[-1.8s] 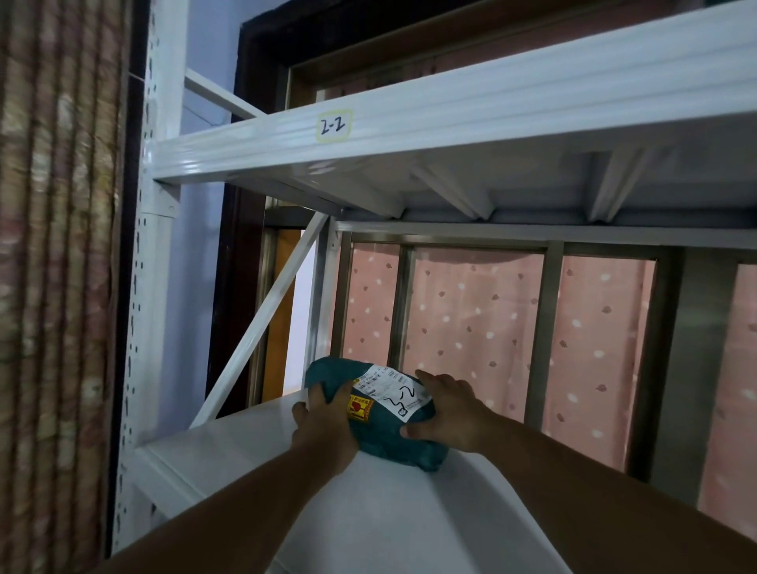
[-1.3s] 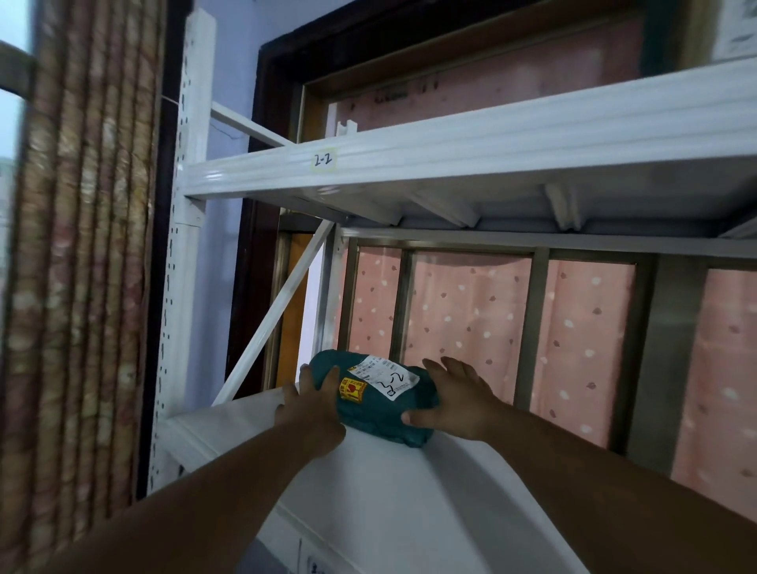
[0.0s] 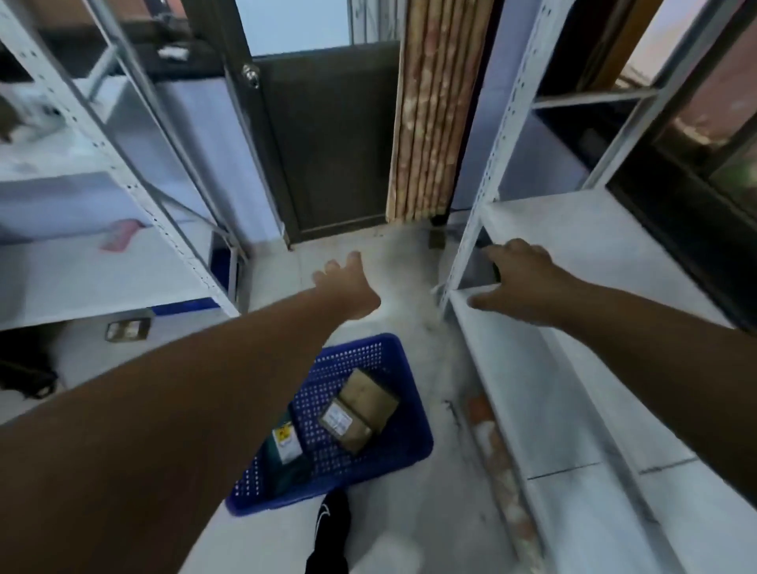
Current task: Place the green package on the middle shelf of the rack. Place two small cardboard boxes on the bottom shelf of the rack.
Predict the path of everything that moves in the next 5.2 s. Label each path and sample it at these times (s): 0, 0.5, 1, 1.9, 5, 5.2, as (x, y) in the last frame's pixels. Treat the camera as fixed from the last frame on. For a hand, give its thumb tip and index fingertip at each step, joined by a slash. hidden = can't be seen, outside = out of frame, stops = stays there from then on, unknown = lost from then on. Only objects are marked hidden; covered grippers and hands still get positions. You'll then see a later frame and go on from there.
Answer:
cardboard box marked 4-4: (370, 399) (370, 399) (370, 399) (361, 390) outside hidden
left hand: (372, 303)/(354, 255) (309, 383)/(295, 364) (317, 432)/(315, 410) (322, 434)/(322, 417) outside outside
right hand: (462, 298)/(486, 253) (378, 376)/(393, 351) (383, 426)/(396, 405) (373, 405)/(386, 380) outside unknown

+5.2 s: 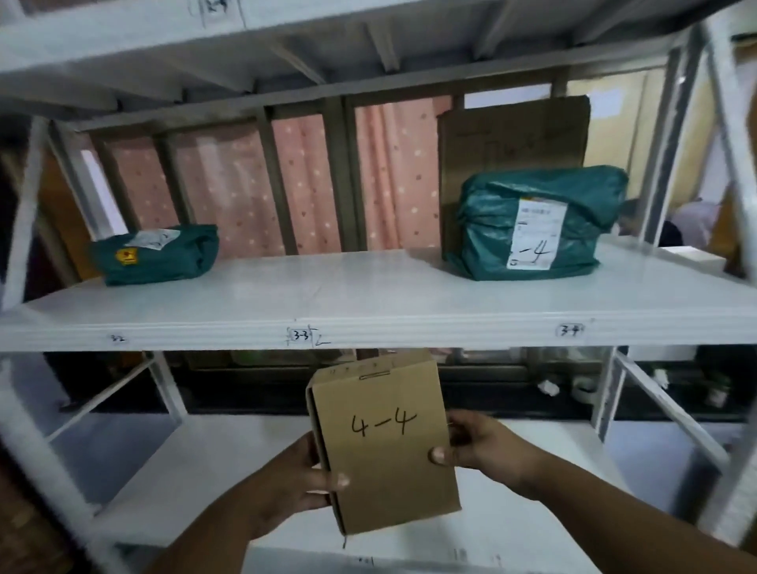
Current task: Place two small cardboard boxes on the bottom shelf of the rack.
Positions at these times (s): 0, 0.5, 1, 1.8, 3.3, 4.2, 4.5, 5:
cardboard box marked 4-4: (384, 443) (495, 423) (524, 412) (530, 408) (522, 406) hidden hidden hidden
left hand: (357, 481)/(351, 429) (463, 457)/(458, 435) (510, 435)/(484, 408) (518, 430)/(510, 410) (490, 456)/(453, 422) outside outside outside
right hand: (432, 458)/(426, 433) (534, 450)/(527, 430) (566, 439)/(564, 434) (559, 439)/(544, 417) (527, 453)/(533, 438) outside/(273, 552) outside outside

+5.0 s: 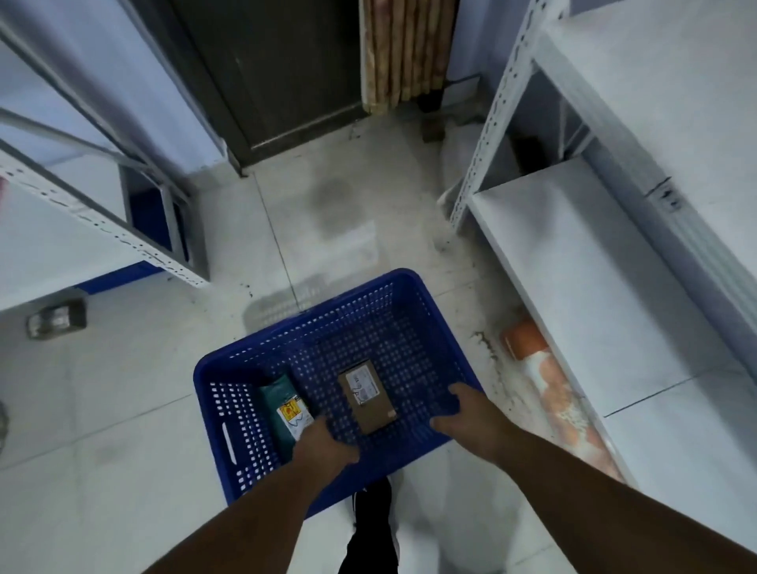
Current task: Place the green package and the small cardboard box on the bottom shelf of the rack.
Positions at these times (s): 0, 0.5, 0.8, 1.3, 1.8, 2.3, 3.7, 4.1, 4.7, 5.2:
flat green package with yellow sticker: (289, 413) (289, 413) (289, 413) (289, 413) (287, 408) (296, 411) hidden (703, 34) hidden hidden
flat cardboard box with white label: (368, 396) (368, 396) (368, 396) (368, 396) (373, 396) (379, 382) hidden outside hidden hidden
left hand: (363, 459)/(341, 426) (318, 449)/(299, 438) (318, 432)/(285, 433) (313, 437)/(271, 443) (319, 420)/(271, 445) (325, 425)/(280, 447) unknown
right hand: (434, 420)/(451, 394) (389, 435)/(398, 410) (364, 427)/(377, 407) (367, 428)/(372, 401) (345, 421)/(356, 379) (356, 414)/(370, 368) unknown

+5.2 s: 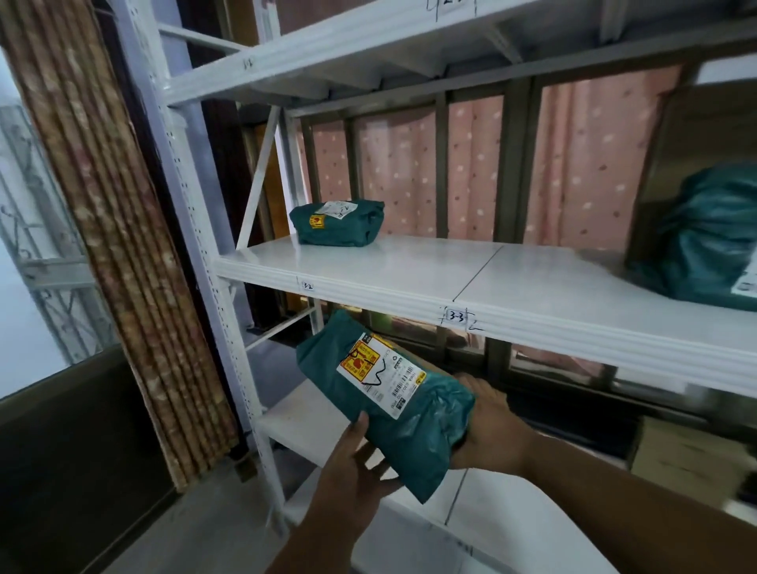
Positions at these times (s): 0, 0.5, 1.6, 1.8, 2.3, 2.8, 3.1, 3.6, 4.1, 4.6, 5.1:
flat green package with yellow sticker: (388, 396) (434, 393) (565, 444) (649, 465) (737, 551) (638, 512) (518, 457) (472, 442) (473, 443) (459, 433) (459, 433)
flat cardboard box with white label: hidden hidden (498, 509) (493, 516) (524, 554) (498, 556) (448, 536) (410, 509) (403, 501) (411, 461) (440, 437)
left hand: (374, 418)/(388, 416) (422, 416)/(432, 412) (489, 490)/(487, 483) (480, 509)/(482, 496) (520, 559)/(519, 539) (492, 559)/(483, 538) (442, 536)/(436, 521) (401, 515)/(401, 500) (395, 518)/(395, 500) (403, 489)/(402, 483) (423, 465)/(420, 459)
right hand: (433, 457)/(434, 391) (467, 473)/(460, 398) (625, 448)/(633, 437) (710, 476)/(715, 458) outside (675, 516)/(688, 501) (546, 466)/(555, 452) (499, 450)/(497, 435) (489, 449)/(516, 432) (457, 439)/(459, 436) (461, 436)/(464, 428)

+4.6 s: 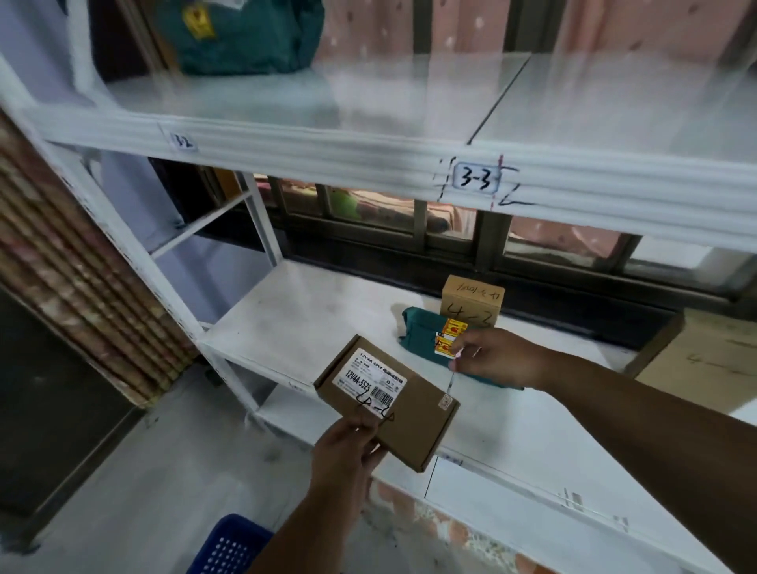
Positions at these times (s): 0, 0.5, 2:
flat cardboard box with white label: (388, 401) (431, 381) (709, 433)
left hand: (380, 435)/(377, 430) (407, 422)/(403, 415) (595, 440)/(606, 388)
right hand: (451, 365)/(452, 359) (465, 377)/(465, 359) outside/(754, 415)

